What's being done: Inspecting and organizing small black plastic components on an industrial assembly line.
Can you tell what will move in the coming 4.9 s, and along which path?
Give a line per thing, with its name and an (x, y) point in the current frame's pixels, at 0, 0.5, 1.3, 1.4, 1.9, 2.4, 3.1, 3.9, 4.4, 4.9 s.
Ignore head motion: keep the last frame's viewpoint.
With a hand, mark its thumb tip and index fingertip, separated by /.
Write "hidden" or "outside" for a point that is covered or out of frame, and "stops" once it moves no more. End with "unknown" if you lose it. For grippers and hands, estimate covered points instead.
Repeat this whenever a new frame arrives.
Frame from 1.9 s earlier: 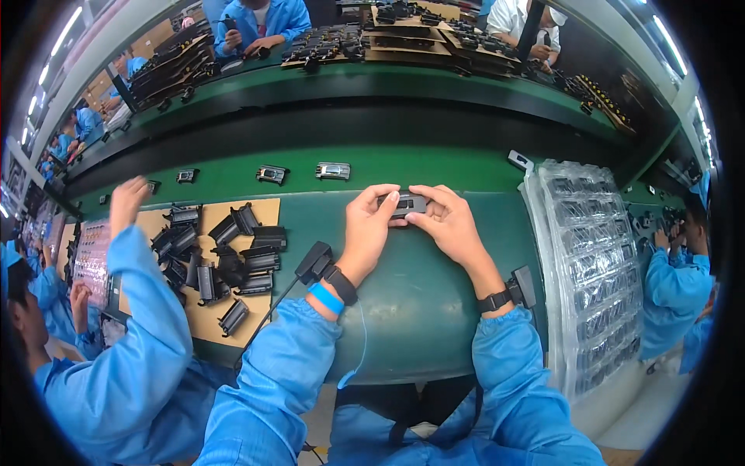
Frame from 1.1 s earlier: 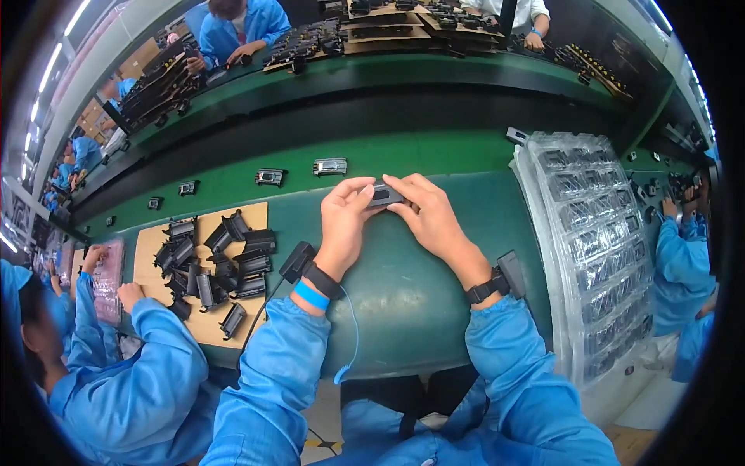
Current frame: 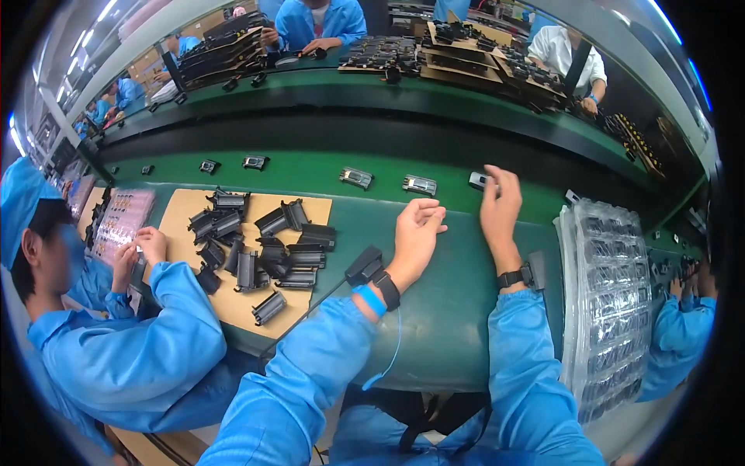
small black device with grey cover: (480, 181) (537, 189) stops
black plastic housing with circuit board: (420, 185) (420, 185) (420, 185) (420, 185) (454, 193) (442, 209) (460, 223) (447, 217) (448, 217) (448, 210)
left hand: (442, 213)/(441, 202) (439, 211)/(440, 205) (430, 211)/(432, 205) (429, 209)/(431, 202) (433, 204)/(417, 188) (441, 210)/(436, 198) (448, 223)/(459, 201) (435, 209)/(435, 196) (437, 211)/(434, 198) (459, 215)/(449, 199)
right hand: (490, 180)/(486, 167) outside/(338, 456) (389, 246)/(365, 236) (423, 188)/(414, 169) (463, 189)/(463, 176) (452, 201)/(452, 198) (477, 201)/(461, 202) (454, 213)/(450, 198) (454, 215)/(449, 202) (463, 214)/(463, 201)

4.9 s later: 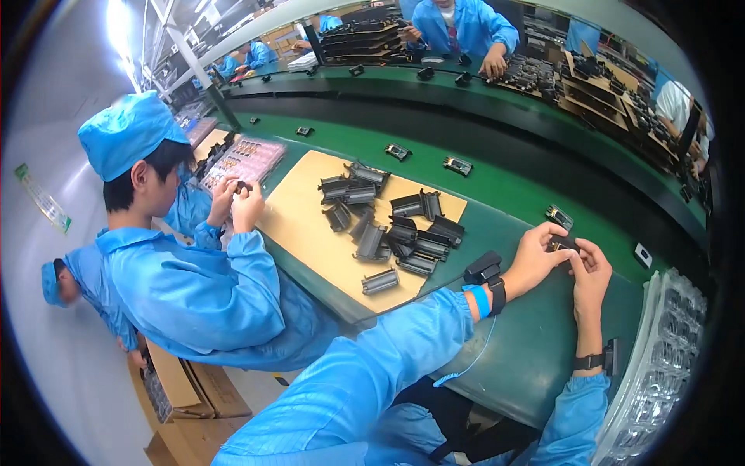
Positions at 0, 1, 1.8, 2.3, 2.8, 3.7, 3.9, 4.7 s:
black plastic housing with circuit board: (563, 245) (554, 244) (563, 249) (523, 238) (563, 246) (583, 250) (587, 257) (593, 255)
left hand: (571, 252)/(567, 235) (544, 238)/(541, 222) (548, 244)/(546, 228) (560, 244)/(555, 230) (571, 253)/(567, 237) (552, 230)/(556, 230) (548, 225)/(557, 234) (552, 235)/(558, 229)
right hand: (574, 253)/(577, 241) (592, 443)/(605, 422) unknown

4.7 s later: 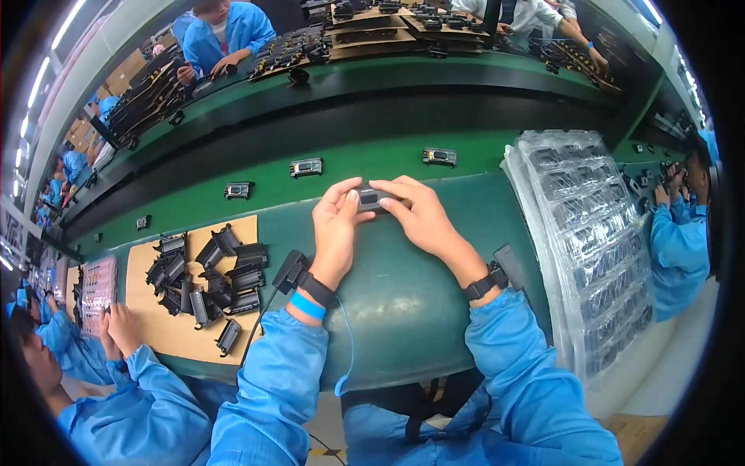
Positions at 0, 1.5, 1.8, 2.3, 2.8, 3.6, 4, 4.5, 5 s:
black plastic housing with circuit board: (372, 202) (462, 144) stops
black plastic housing with circuit board: (306, 168) (354, 189) (368, 199) (372, 197) (375, 197) (367, 199) (364, 200) (357, 194) (363, 199)
grey plastic cover with window: (372, 198) (463, 142) stops
left hand: (356, 190)/(362, 180) (348, 190)/(333, 176) (363, 200)/(357, 183) (367, 196)/(364, 184) (368, 196)/(366, 184) (376, 201)/(368, 187) (374, 201)/(366, 188) (366, 197)/(359, 185) (373, 202)/(364, 188)
right hand: (385, 203)/(376, 181) (363, 195)/(359, 170) (385, 202)/(385, 176) (387, 195)/(384, 180) (387, 196)/(385, 181) (447, 182)/(458, 161) (468, 152)/(489, 137) (428, 317)/(422, 303) (524, 145)/(525, 138)

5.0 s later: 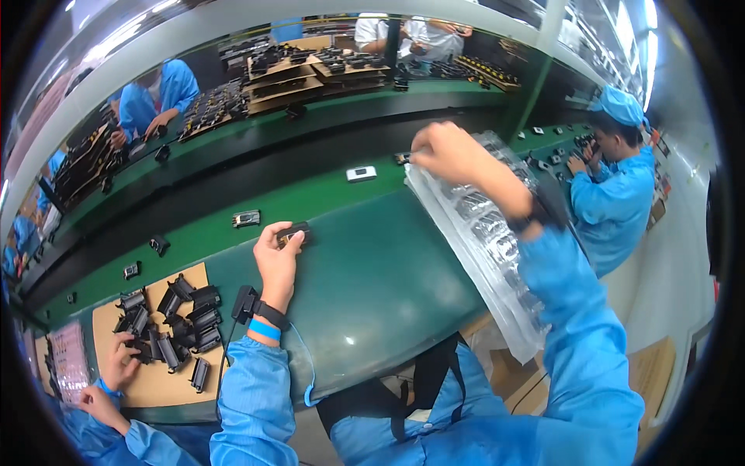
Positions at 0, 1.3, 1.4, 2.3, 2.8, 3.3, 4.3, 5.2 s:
black plastic housing with circuit board: (293, 234) (286, 245) (285, 243) (280, 235) (290, 232) (294, 233) (319, 233) (316, 237)
grey plastic cover with window: hidden hidden hidden hidden (542, 219) (530, 214) (319, 229) (316, 234)
right hand: (418, 160)/(420, 153) (344, 263)/(353, 237) (342, 263)/(352, 235) (535, 211)/(545, 214) (538, 221)/(540, 210) (529, 214)/(532, 207) (315, 236)/(310, 217) (320, 244)/(310, 219)

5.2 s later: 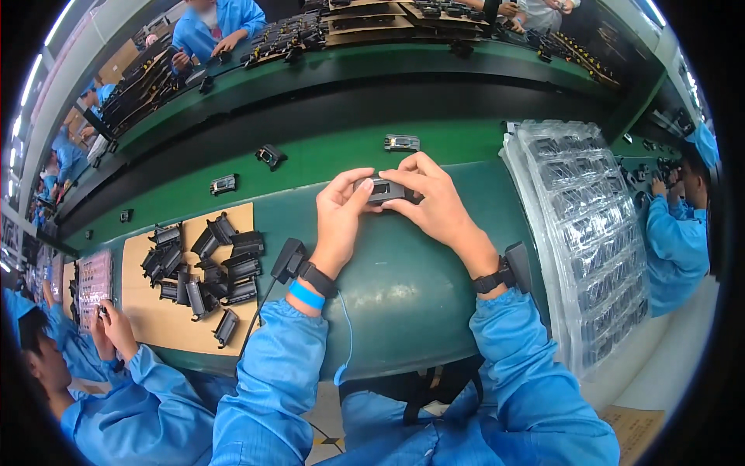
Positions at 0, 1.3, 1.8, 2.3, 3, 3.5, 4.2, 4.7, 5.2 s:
black plastic housing with circuit board: (387, 192) (385, 132) (404, 127) stops
black plastic housing with circuit board: (402, 143) hidden (436, 136) (389, 182) (400, 180) (390, 191) (381, 194) (385, 193) (378, 194)
grey plastic cover with window: (387, 189) (385, 129) (404, 124) stops
grey plastic cover with window: hidden hidden hidden hidden hidden hidden (630, 313) (631, 296) (395, 193)
left hand: (368, 181)/(374, 170) (350, 171)/(342, 158) (352, 175)/(352, 166) (377, 185)/(375, 171) (383, 190)/(377, 175) (372, 190)/(365, 174) (374, 191)/(366, 177) (378, 192)/(369, 178) (378, 190)/(375, 174)
right hand: (392, 205)/(385, 174) (393, 121)/(393, 110) (438, 150)/(440, 130) (400, 193)/(391, 169) (395, 188)/(391, 172) (508, 285)/(508, 259) (630, 320)/(640, 298) (628, 299)/(638, 287) (404, 200)/(393, 180)

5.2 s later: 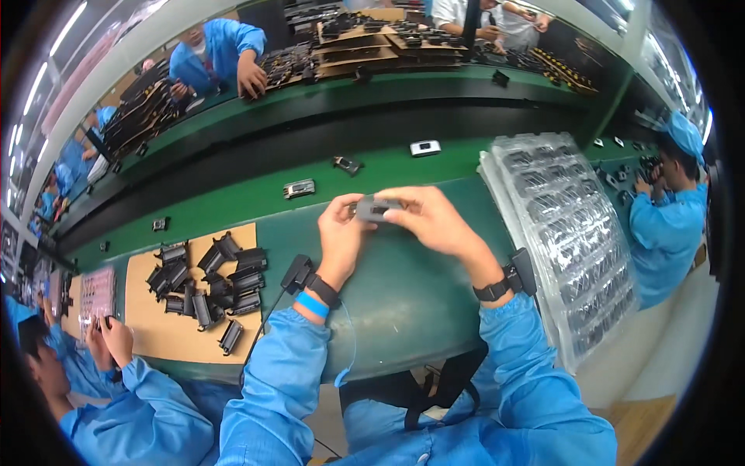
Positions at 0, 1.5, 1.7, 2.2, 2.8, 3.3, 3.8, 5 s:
black plastic housing with circuit board: (364, 212) (379, 217) (381, 216) (377, 214) (425, 142) stops
black plastic housing with circuit board: (347, 164) (347, 164) (347, 164) (347, 164) (347, 164) (383, 182) (383, 239) (383, 239)
black plastic housing with circuit board: (299, 189) (299, 189) (299, 189) (299, 189) (299, 189) (299, 189) (359, 175) (363, 196)
grey plastic cover with window: (378, 210) (379, 214) (381, 213) (377, 211) (425, 140) stops
left hand: (364, 211)/(362, 196) (362, 205)/(364, 195) (363, 205)/(364, 195) (362, 204)/(363, 193) (358, 203)/(358, 192) (348, 201)/(348, 194) (334, 196)/(330, 190) (358, 203)/(352, 192)
right hand: (387, 216)/(377, 200) (387, 222)/(379, 199) (387, 222)/(379, 199) (388, 215)/(379, 195) (420, 139)/(422, 132) (393, 199)/(389, 178) (362, 182)/(358, 162) (373, 198)/(370, 188)

